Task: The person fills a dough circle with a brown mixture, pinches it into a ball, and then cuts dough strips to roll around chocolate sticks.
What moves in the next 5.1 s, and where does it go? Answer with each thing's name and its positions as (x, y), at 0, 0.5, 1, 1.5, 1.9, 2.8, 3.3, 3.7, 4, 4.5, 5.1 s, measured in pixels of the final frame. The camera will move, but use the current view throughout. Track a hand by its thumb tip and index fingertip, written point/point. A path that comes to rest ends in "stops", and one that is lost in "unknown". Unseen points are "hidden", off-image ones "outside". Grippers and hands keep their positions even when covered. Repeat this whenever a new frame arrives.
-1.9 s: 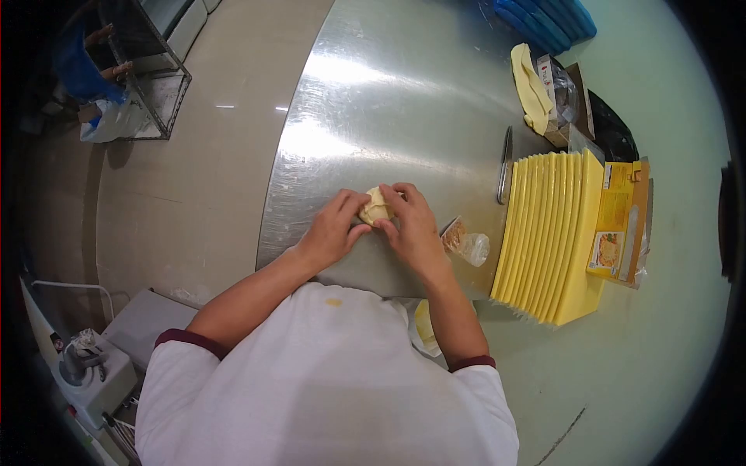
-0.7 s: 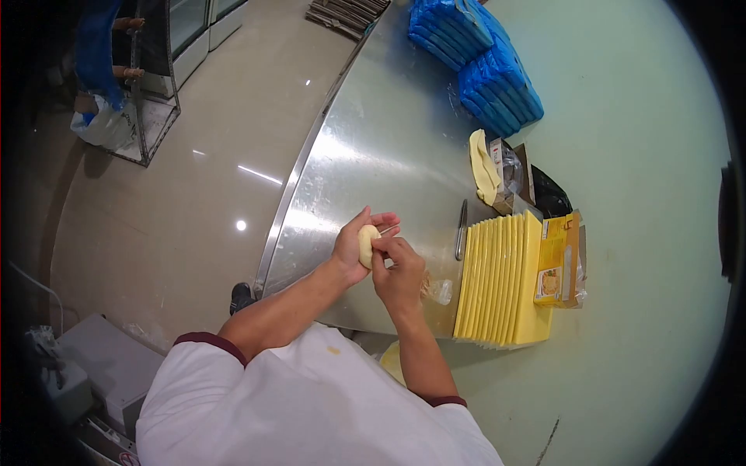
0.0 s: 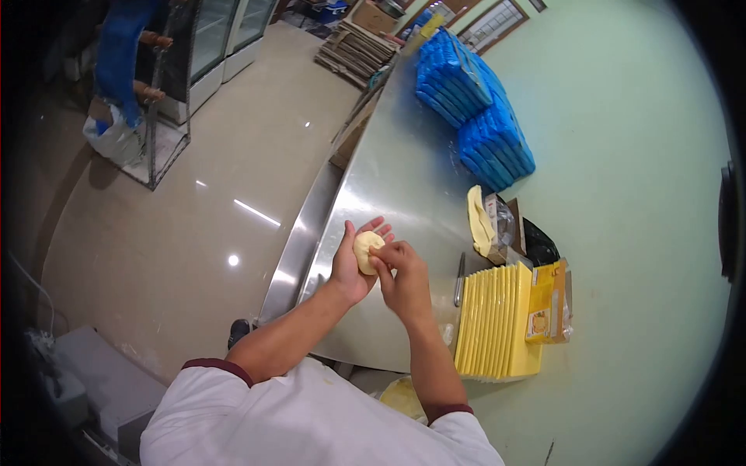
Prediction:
filled dough ball: (368, 252) (356, 244) (378, 250) (325, 182) (319, 147) (415, 125) (430, 147) (440, 153) (437, 169) (430, 178) (432, 185)
left hand: (345, 220)/(380, 219) (337, 210)/(372, 212) (357, 215)/(397, 229) (325, 149)/(358, 170) (322, 124)/(350, 138) (408, 107)/(430, 128) (444, 139)/(455, 161) (449, 151)/(461, 172) (447, 165)/(458, 187) (445, 178)/(454, 200) (450, 184)/(458, 205)
right hand: (376, 263)/(374, 251) (364, 245)/(365, 234) (379, 252)/(384, 243) (325, 188)/(329, 180) (316, 152)/(317, 143) (424, 119)/(426, 119) (428, 146)/(434, 147) (440, 147)/(444, 145) (437, 164)/(442, 167) (431, 174)/(434, 175) (432, 182)/(435, 182)

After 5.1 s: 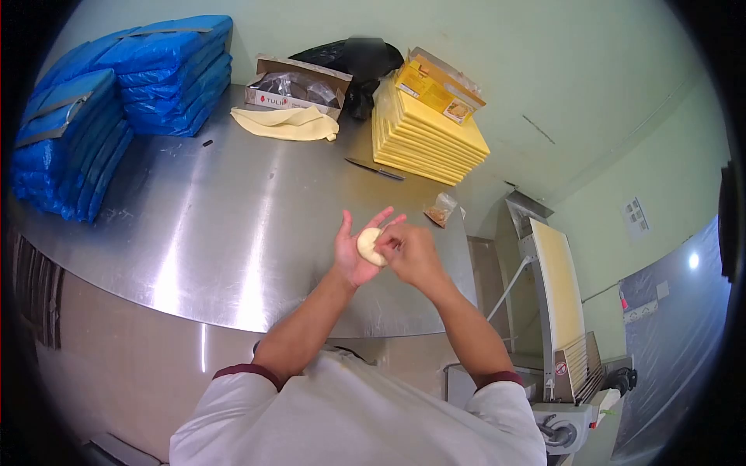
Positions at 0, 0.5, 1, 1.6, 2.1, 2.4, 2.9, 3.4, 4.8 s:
filled dough ball: (372, 246) (374, 254) (374, 251) (375, 257) (378, 255) (390, 257) (388, 262) (385, 255) (381, 256)
left hand: (346, 209)/(391, 208) (353, 214)/(399, 217) (348, 214)/(390, 210) (353, 221)/(396, 218) (357, 224)/(398, 220) (365, 227)/(407, 227) (376, 227)/(413, 231) (370, 223)/(408, 227) (375, 226)/(406, 227)
right hand: (380, 251)/(377, 245) (384, 255)/(380, 245) (382, 261)/(377, 253) (383, 262)/(381, 255) (385, 262)/(382, 254) (397, 258)/(392, 248) (399, 267)/(389, 259) (398, 259)/(389, 247) (394, 259)/(386, 250)

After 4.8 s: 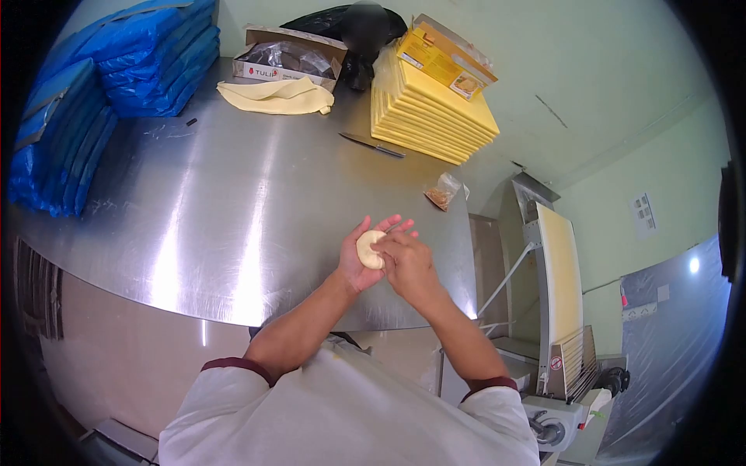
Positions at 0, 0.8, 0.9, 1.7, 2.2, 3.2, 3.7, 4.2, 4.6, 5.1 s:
filled dough ball: (371, 249) (371, 250) (377, 239) (363, 238) (375, 234) (374, 240) (361, 241) (364, 244) (390, 261) (415, 255)
left hand: (365, 214)/(401, 216) (356, 212)/(404, 215) (350, 207)/(398, 209) (338, 203)/(381, 197) (344, 202)/(387, 198) (366, 211)/(392, 217) (342, 214)/(374, 211) (345, 216)/(376, 216) (386, 240)/(386, 238) (410, 244)/(407, 237)
right hand: (384, 253)/(376, 244) (382, 251)/(372, 240) (388, 242)/(380, 231) (382, 247)/(370, 231) (384, 237)/(377, 227) (387, 247)/(381, 236) (386, 245)/(376, 231) (384, 265)/(377, 248) (411, 264)/(397, 255) (434, 256)/(423, 247)

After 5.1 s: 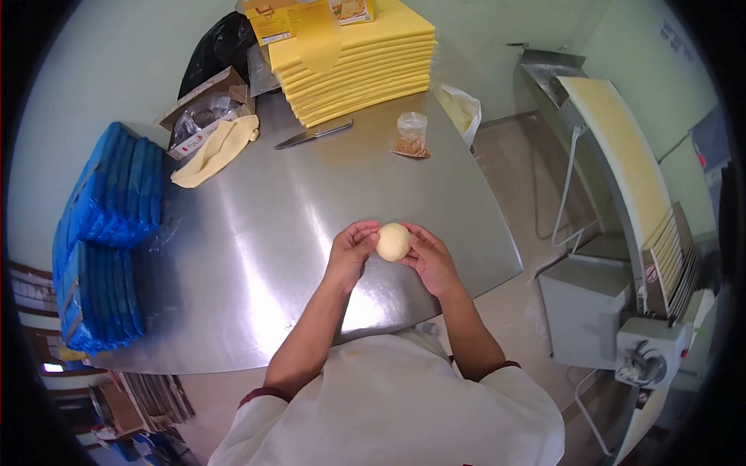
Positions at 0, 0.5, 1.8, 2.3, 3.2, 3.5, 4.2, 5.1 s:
filled dough ball: (393, 241) (417, 218) stops
long curved dough sheet: (217, 153) (217, 153) (217, 153) (216, 158) (99, 188) (184, 199) (278, 254) (282, 259)
left hand: (377, 234)/(376, 223) (385, 220)/(384, 207) (237, 320)/(236, 313) (234, 321)/(234, 317) (186, 274)/(198, 264) (216, 209)/(241, 199) (259, 194)/(266, 195) (251, 198)/(243, 182)
right hand: (411, 236)/(400, 226) (445, 217)/(445, 205) (252, 150)/(255, 138) (249, 124)/(255, 123) (86, 141)/(90, 133) (124, 209)/(123, 194) (301, 341)/(298, 334) (285, 254)/(286, 216)

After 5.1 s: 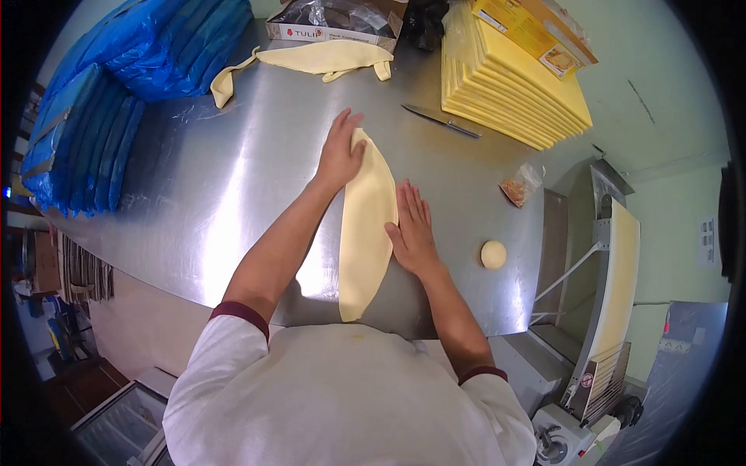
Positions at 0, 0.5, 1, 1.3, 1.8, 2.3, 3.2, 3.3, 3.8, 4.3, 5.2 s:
steel knife: (442, 121) (442, 121) (442, 121) (442, 121) (442, 121) (442, 121) (433, 115) (431, 120) (447, 208) (427, 308) (387, 328)
long metal ruler: (135, 26) (135, 26) (135, 26) (135, 26) (135, 26) (135, 26) (135, 26) (135, 26) (135, 26) (139, 1) (369, 241)
left hand: (362, 140)/(364, 118) (354, 191)/(341, 156) (369, 292)/(349, 242) (361, 326)/(362, 285) (361, 326)/(362, 289) (358, 316)/(350, 273) (365, 245)/(356, 207) (363, 245)/(354, 208) outside/(193, 2) outside (371, 245)/(378, 240)
right hand: (381, 226)/(399, 188) (389, 231)/(409, 196) (389, 200)/(405, 172) (362, 148)/(380, 131) (354, 143)/(357, 137) (363, 171)/(376, 135) (443, 133)/(448, 117) (445, 134)/(448, 122) (452, 198)/(443, 203) (424, 310)/(424, 305) (361, 345)/(363, 346)

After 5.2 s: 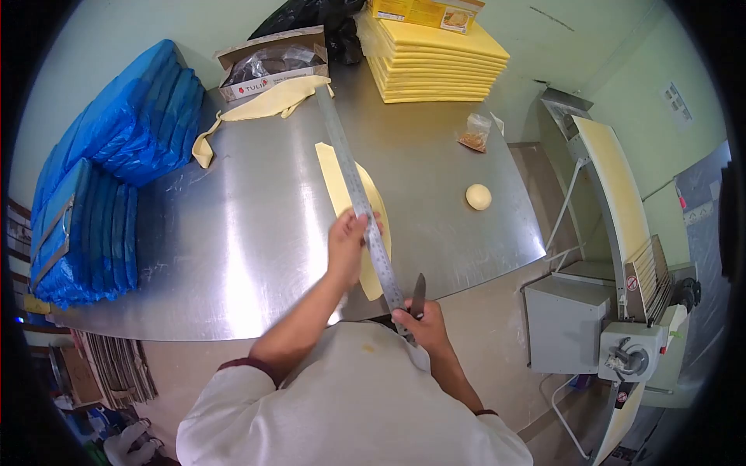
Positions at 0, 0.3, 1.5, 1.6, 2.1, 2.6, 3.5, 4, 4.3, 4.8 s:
steel knife: (417, 303) (429, 327) (428, 321) (428, 322) (427, 321) (426, 321) (369, 174) (368, 190) (401, 272) (435, 227)
long metal ruler: (361, 210) (369, 229) (377, 232) (377, 233) (375, 233) (375, 232) (373, 229) (374, 230) stops
left hand: (365, 215)/(370, 210) (330, 141)/(326, 127) (338, 139)/(335, 133) (337, 138)/(335, 134) (338, 139)/(335, 134) (341, 147)/(330, 125) (367, 213)/(346, 166) (368, 212)/(346, 167) (369, 212)/(345, 167) (375, 198)/(380, 191)
right hand: (394, 312)/(397, 314) (407, 337)/(410, 338) (407, 328)/(411, 333) (407, 329)/(411, 333) (406, 329)/(408, 330) (409, 329)/(410, 330) (373, 198)/(377, 172) (376, 214)/(376, 187) (407, 295)/(408, 262) (436, 251)/(443, 230)

